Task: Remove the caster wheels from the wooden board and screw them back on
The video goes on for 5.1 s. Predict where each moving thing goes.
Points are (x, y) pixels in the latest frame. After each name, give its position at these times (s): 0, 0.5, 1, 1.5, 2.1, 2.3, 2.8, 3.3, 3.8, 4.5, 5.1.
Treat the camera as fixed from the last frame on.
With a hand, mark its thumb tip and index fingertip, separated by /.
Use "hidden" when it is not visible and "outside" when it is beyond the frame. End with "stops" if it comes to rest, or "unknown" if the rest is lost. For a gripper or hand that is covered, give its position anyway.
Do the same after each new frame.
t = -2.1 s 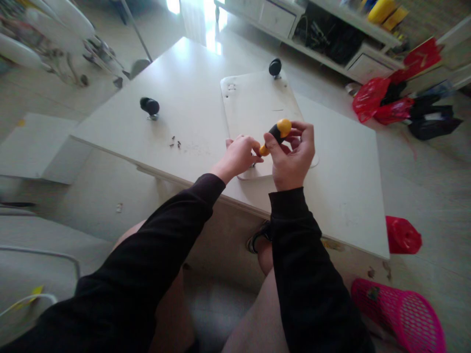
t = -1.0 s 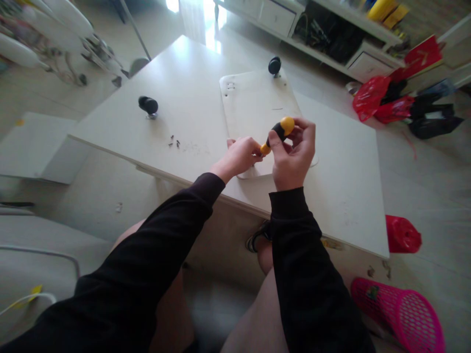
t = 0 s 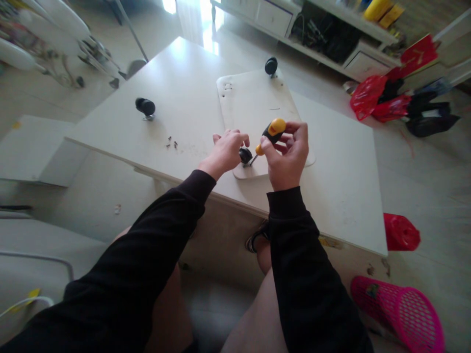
left hand: (241, 156)/(247, 150) (240, 157)/(245, 150) (245, 164)/(254, 153) (250, 162)/(254, 156) stops
right hand: (262, 140)/(279, 124) (270, 141)/(282, 120) (264, 137)/(277, 122) (267, 141)/(275, 127) (269, 141)/(281, 128) (277, 142)/(286, 121) (272, 142)/(282, 130) (274, 140)/(285, 129) stops

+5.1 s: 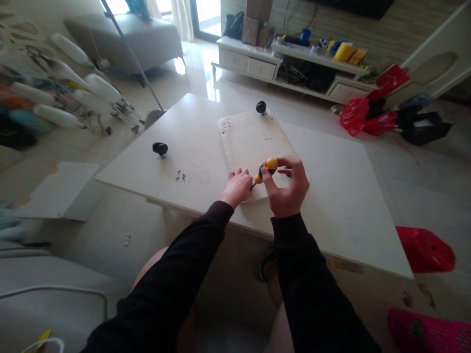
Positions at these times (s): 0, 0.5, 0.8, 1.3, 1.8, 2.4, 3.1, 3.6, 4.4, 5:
yellow and black screwdriver: (264, 171) (263, 170) (264, 170) (264, 171) (263, 171) (261, 173) (261, 171) (262, 169) (289, 164) (295, 164)
right hand: (267, 170)/(273, 161) (266, 172)/(270, 159) (268, 172)/(267, 159) (264, 170)/(270, 161) (266, 170)/(270, 159) (259, 172)/(266, 161) (261, 172)/(265, 158) (261, 171)/(265, 154) (291, 170)/(303, 152) (295, 168)/(306, 152)

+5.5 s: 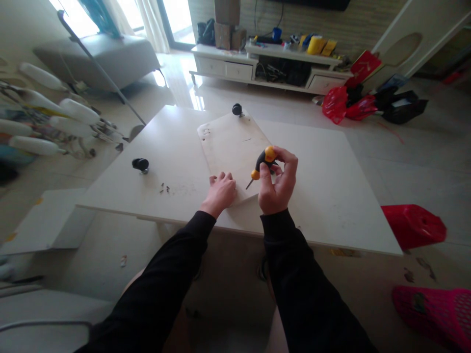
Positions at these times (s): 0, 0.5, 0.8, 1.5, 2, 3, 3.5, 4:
yellow and black screwdriver: (262, 163) (262, 164) (263, 162) (253, 160) (242, 162) (236, 165) (238, 163) (242, 164)
left hand: (234, 189)/(235, 193) (236, 189)/(237, 192) (200, 173)/(200, 174) (162, 183)/(161, 186) (223, 195)/(223, 183) (221, 192)/(224, 185) (230, 194)/(228, 184) unknown
right hand: (264, 166)/(270, 150) (264, 167)/(271, 150) (264, 165)/(272, 150) (254, 164)/(261, 147) (243, 166)/(246, 152) (235, 167)/(234, 154) (240, 163)/(233, 150) (239, 163)/(237, 153)

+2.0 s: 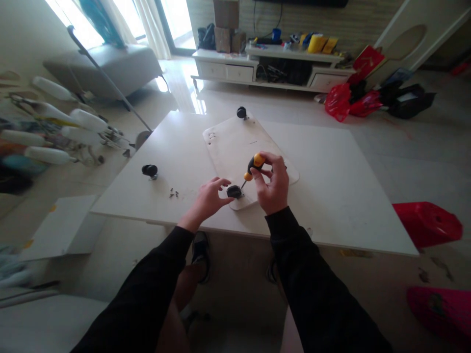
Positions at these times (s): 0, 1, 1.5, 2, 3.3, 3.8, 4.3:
right hand: (254, 170)/(257, 156) (245, 172)/(245, 158) (250, 167)/(243, 154) (249, 167)/(248, 157) stops

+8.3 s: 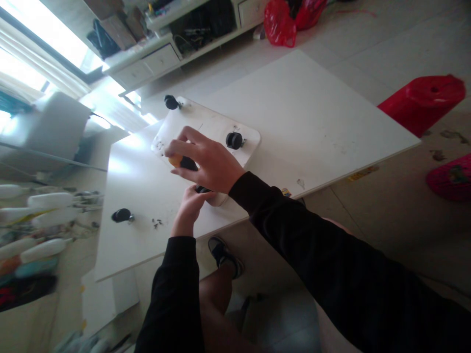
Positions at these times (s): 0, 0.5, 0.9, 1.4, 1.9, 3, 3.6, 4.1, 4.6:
yellow and black screwdriver: (185, 164) (185, 159) (190, 148) (189, 152) (188, 152) (181, 159) stops
right hand: (180, 164)/(168, 158) (181, 163)/(166, 152) (190, 150)/(175, 141) (188, 153)/(174, 146) (188, 155)/(174, 148) (179, 163)/(164, 154) (183, 162)/(163, 156) (178, 165)/(166, 157) (181, 161)/(169, 153)

